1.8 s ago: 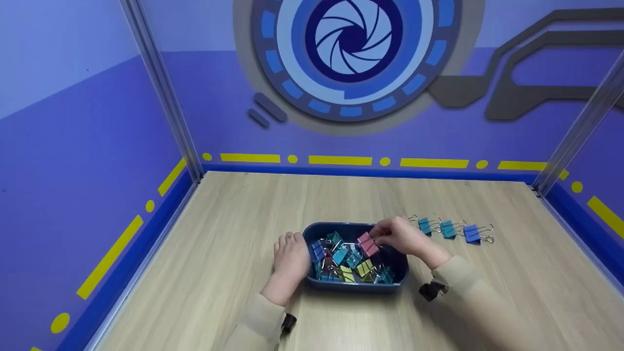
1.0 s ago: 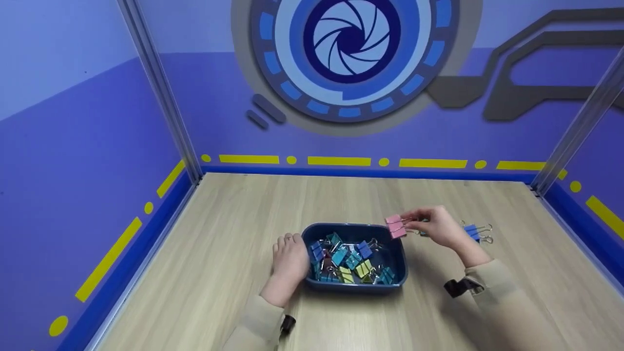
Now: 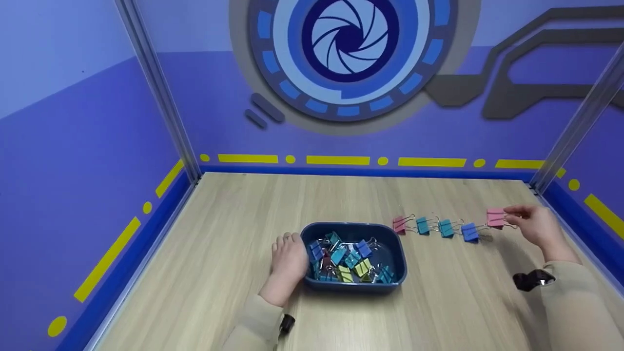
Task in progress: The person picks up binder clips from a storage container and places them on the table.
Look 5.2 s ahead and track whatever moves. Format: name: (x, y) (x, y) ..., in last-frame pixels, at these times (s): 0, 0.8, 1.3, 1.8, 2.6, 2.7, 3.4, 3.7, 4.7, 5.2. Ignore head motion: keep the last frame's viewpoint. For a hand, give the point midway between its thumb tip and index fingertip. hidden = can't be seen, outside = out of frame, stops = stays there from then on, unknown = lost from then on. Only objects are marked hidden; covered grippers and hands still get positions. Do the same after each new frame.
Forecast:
pink binder clip: (496, 218) (500, 238) stops
blue binder clip: (364, 249) (364, 249) (364, 249) (364, 249) (364, 249) (364, 249) (364, 249) (364, 249) (366, 244) (390, 226)
right hand: (506, 217) (512, 238) (512, 235) (493, 213) (387, 231) (382, 234) (374, 247) (374, 248) (373, 242) (400, 226)

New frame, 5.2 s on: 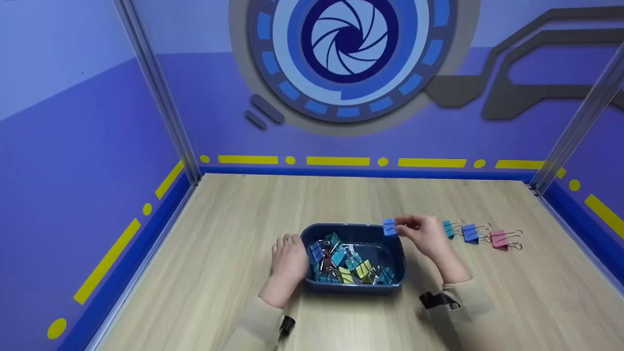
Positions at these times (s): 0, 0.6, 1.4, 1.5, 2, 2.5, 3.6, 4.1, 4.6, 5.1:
blue binder clip: (390, 227) (404, 238) stops
teal binder clip: (384, 276) (384, 276) (384, 276) (384, 276) (384, 276) (379, 271) (376, 275) (373, 266) (388, 249) (422, 234)
right hand: (400, 227) (414, 237) (409, 240) (410, 238) (379, 265) (382, 262) (381, 270) (380, 264) (397, 248) (430, 233)

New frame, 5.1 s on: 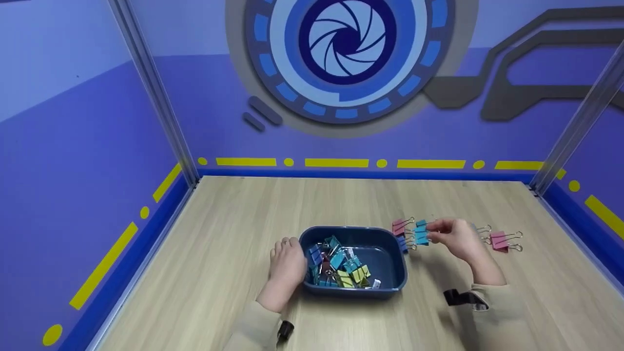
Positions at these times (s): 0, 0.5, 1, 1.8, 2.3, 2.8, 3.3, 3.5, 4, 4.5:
right hand: (430, 235) (433, 245) (431, 246) (420, 232) (375, 256) (365, 266) (374, 264) (376, 266) (376, 273) (374, 271)

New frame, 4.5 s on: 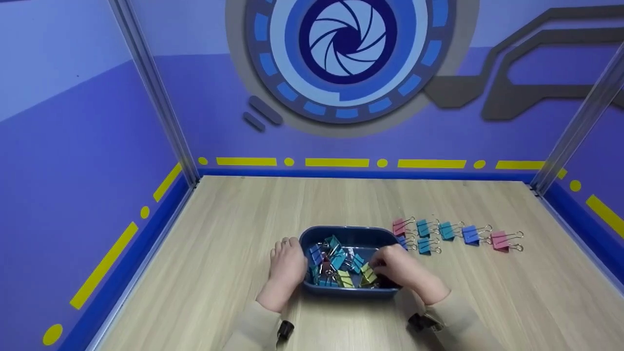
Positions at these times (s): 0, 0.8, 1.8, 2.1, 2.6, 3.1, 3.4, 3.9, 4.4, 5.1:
yellow binder clip: (369, 273) (377, 257) (440, 237) (448, 244) (449, 249) stops
right hand: (375, 271) (386, 257) (448, 239) (457, 245) (458, 251) (458, 250) (455, 239) (419, 235) (378, 273) (374, 277)

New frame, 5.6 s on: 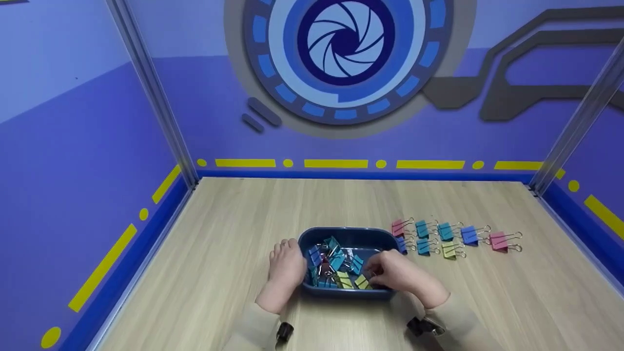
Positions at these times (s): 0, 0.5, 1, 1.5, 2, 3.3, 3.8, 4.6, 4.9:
yellow binder clip: (362, 282) (362, 282) (365, 277) (392, 252) (441, 239) (474, 254) stops
right hand: (370, 280) (371, 282) (372, 276) (402, 252) (448, 242) (486, 254) (484, 254) (415, 233) (373, 254)

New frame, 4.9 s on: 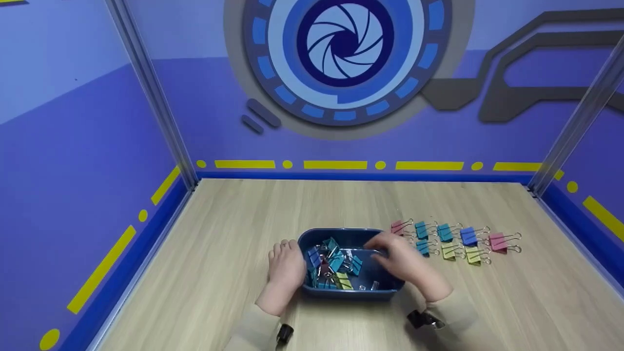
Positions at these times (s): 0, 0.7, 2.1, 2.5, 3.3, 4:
teal binder clip: (355, 265) (351, 267) (362, 282) (362, 282) (398, 251) (477, 238)
right hand: (373, 255) (358, 271) (370, 279) (370, 279) (406, 250) (486, 239)

